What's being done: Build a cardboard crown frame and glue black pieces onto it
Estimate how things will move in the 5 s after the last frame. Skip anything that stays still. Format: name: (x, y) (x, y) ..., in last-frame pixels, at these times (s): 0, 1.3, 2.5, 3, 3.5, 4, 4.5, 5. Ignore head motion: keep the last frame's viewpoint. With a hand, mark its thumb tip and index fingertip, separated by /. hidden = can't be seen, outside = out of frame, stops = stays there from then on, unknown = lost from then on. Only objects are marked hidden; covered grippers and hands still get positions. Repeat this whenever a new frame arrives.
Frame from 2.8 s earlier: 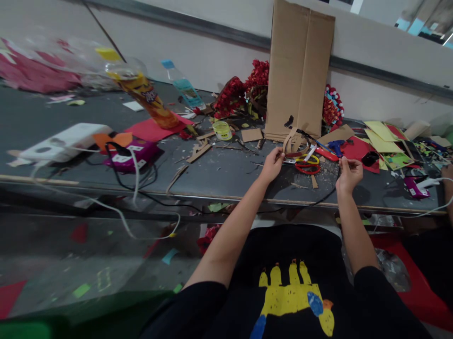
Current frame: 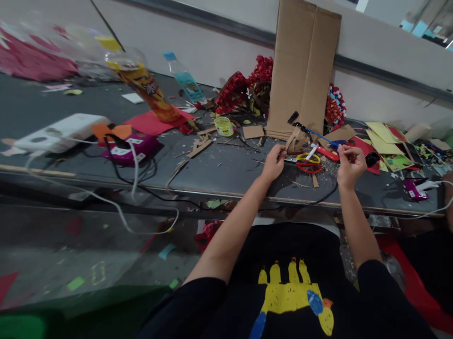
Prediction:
right hand: (341, 146)/(343, 155) (342, 149)/(344, 157) (341, 150)/(342, 157) (338, 153)/(339, 161) (340, 153)/(341, 161) (338, 153)/(339, 160) (345, 155)/(346, 162) (339, 151)/(341, 159)

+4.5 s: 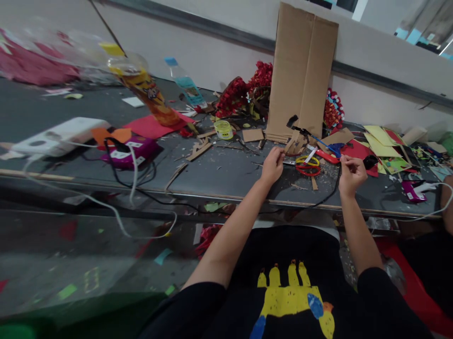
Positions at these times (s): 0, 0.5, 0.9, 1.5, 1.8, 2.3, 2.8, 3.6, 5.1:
cardboard crown frame: (296, 143) (296, 143) (296, 143) (287, 136) (285, 135) stops
thin dark stick tool: (328, 147) (324, 145) (325, 146) (332, 154) (328, 154) (321, 150) stops
left hand: (283, 154)/(286, 156) (282, 155)/(286, 156) (282, 155)/(286, 156) (280, 149)/(279, 150) (277, 146)/(275, 147) (277, 146)/(274, 148) (278, 147)/(274, 148) (276, 146)/(273, 148) (275, 146)/(271, 145)
right hand: (343, 158)/(345, 164) (338, 154)/(339, 162) (340, 157)/(343, 163) (347, 168)/(348, 176) (344, 170)/(346, 177) (337, 164)/(339, 171) (336, 158)/(337, 166) (338, 165)/(339, 172) (337, 163)/(341, 168)

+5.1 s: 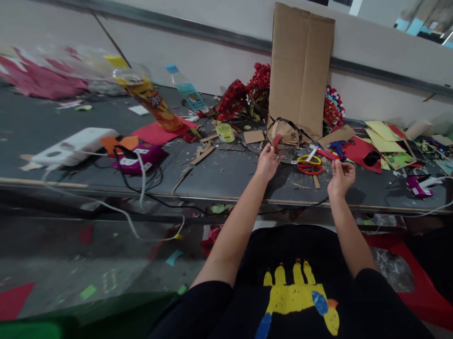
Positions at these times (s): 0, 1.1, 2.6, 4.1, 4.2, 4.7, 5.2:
thin dark stick tool: (319, 146) (314, 150) (317, 148) (319, 148) (319, 148) (315, 149) (310, 150)
left hand: (276, 146)/(272, 146) (276, 146)/(273, 143) (276, 146)/(273, 145) (274, 146)/(272, 142) (274, 146)/(273, 142) (269, 146)/(270, 144) (266, 147)/(266, 145)
right hand: (339, 160)/(343, 166) (327, 161)/(333, 168) (332, 160)/(339, 168) (336, 161)/(342, 170) (335, 160)/(342, 169) (332, 161)/(338, 169) (326, 160)/(332, 168)

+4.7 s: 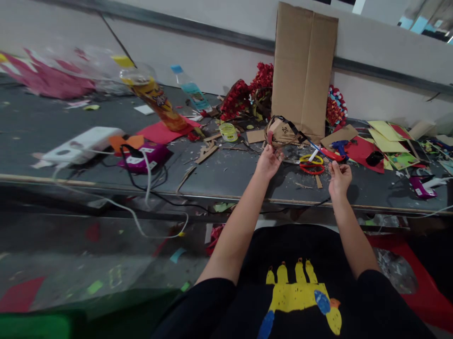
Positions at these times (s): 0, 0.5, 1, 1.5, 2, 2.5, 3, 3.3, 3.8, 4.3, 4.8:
right hand: (335, 160)/(341, 169) (328, 160)/(334, 168) (325, 161)/(331, 168) (329, 161)/(336, 168) (326, 160)/(334, 167) (326, 159)/(332, 167) (328, 160)/(334, 169) (336, 160)/(342, 169) (339, 156)/(344, 166) stops

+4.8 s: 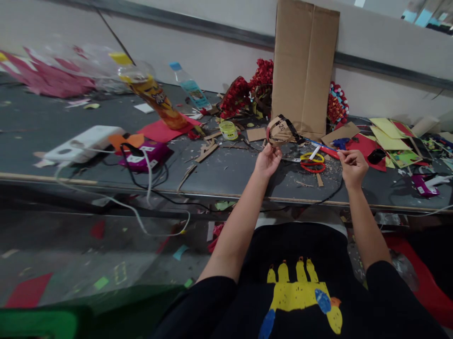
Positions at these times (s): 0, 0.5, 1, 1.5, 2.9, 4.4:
thin dark stick tool: (326, 146) (326, 147) (322, 149) (313, 150) (318, 152) (345, 156)
right hand: (340, 153)/(345, 163) (340, 154)/(345, 164) (336, 157)/(341, 166) (323, 160)/(329, 167) (332, 162)/(337, 172) (348, 158)/(353, 169)

